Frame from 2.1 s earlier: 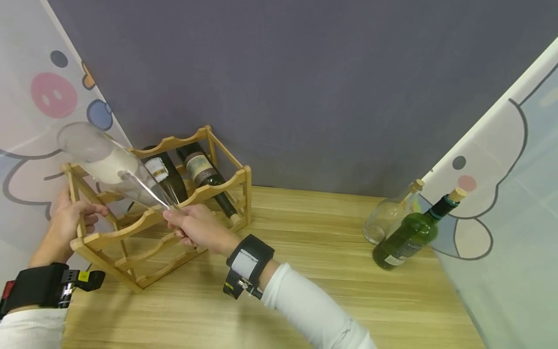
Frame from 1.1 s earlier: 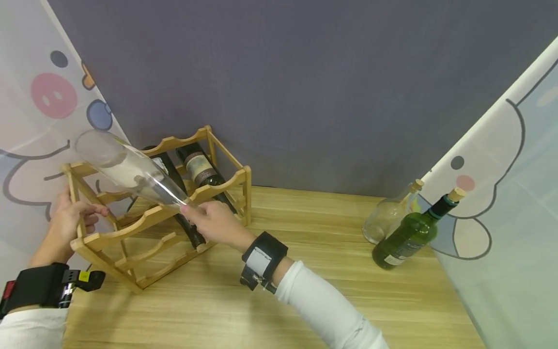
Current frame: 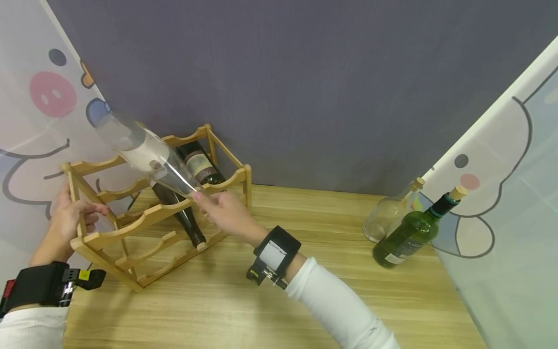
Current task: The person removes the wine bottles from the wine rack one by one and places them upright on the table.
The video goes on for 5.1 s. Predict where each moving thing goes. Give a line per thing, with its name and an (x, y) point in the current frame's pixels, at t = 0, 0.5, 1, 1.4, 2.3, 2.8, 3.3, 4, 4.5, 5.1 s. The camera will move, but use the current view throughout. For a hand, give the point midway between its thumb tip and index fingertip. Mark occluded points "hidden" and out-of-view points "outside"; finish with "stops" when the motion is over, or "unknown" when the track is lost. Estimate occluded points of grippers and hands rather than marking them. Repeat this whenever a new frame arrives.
clear glass wine bottle with pale label: (150, 158) (176, 149) (200, 139) (214, 132) (262, 132) (277, 139) (288, 150) (297, 162) (299, 172) (301, 181)
right hand: (193, 210) (212, 199) (234, 188) (250, 184) (296, 182) (311, 187) (321, 192) (329, 206) (331, 211) (332, 218)

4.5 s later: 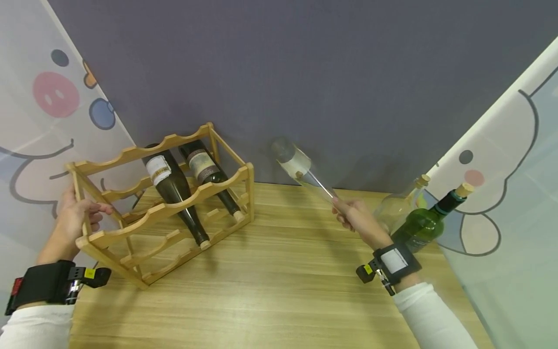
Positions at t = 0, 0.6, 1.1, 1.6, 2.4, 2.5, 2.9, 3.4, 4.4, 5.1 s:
clear glass wine bottle with pale label: (302, 170) (304, 179) (308, 189) (308, 193) (308, 198) (308, 199) (309, 200) (314, 196) (325, 196) (322, 197)
right hand: (334, 209) (335, 216) (338, 222) (338, 223) (337, 224) (337, 224) (343, 226) (351, 200) (362, 172) (341, 161)

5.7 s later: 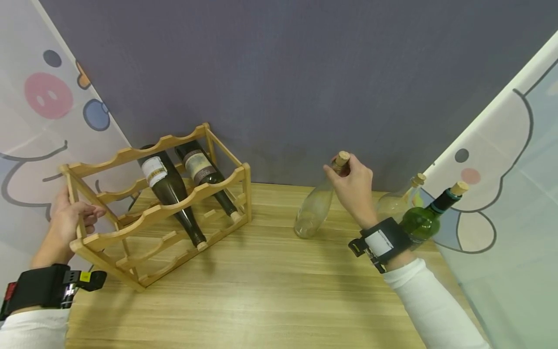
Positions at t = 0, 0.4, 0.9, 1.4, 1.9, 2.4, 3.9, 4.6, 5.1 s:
clear glass wine bottle with pale label: (317, 202) (314, 205) (309, 211) (307, 206) (308, 207) (313, 207) (335, 213) (350, 218) (362, 222)
right hand: (330, 165) (317, 175) (297, 189) (298, 179) (306, 170) (312, 174) (338, 184) (357, 189) (372, 191)

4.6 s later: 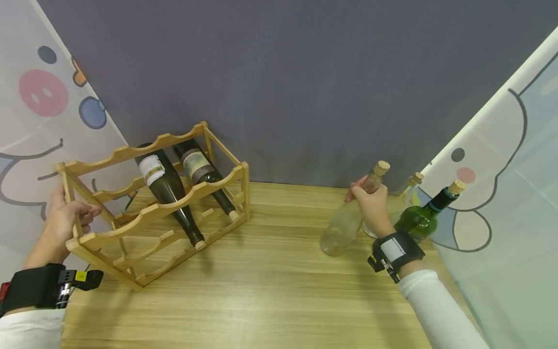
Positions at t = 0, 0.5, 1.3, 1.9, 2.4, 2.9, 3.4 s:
clear glass wine bottle with pale label: (349, 217) (360, 221) (378, 229) (392, 240) (402, 246) (416, 256) (424, 256)
right hand: (356, 188) (371, 191) (394, 200) (411, 208) (424, 218) (442, 225) (454, 225)

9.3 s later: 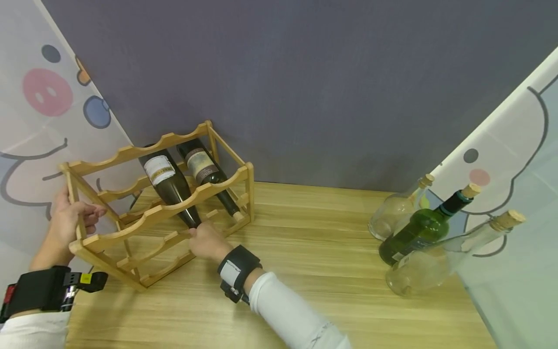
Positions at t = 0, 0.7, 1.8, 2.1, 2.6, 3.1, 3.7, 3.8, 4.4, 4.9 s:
dark wine bottle with white and gold label: (173, 190) (173, 190) (176, 192) (176, 193) (176, 196) (174, 197) (170, 205) (170, 205) (173, 208) (175, 208)
right hand: (186, 248) (189, 234) (196, 243) (197, 245) (196, 252) (196, 244) (207, 246) (207, 245) (215, 246) (215, 251)

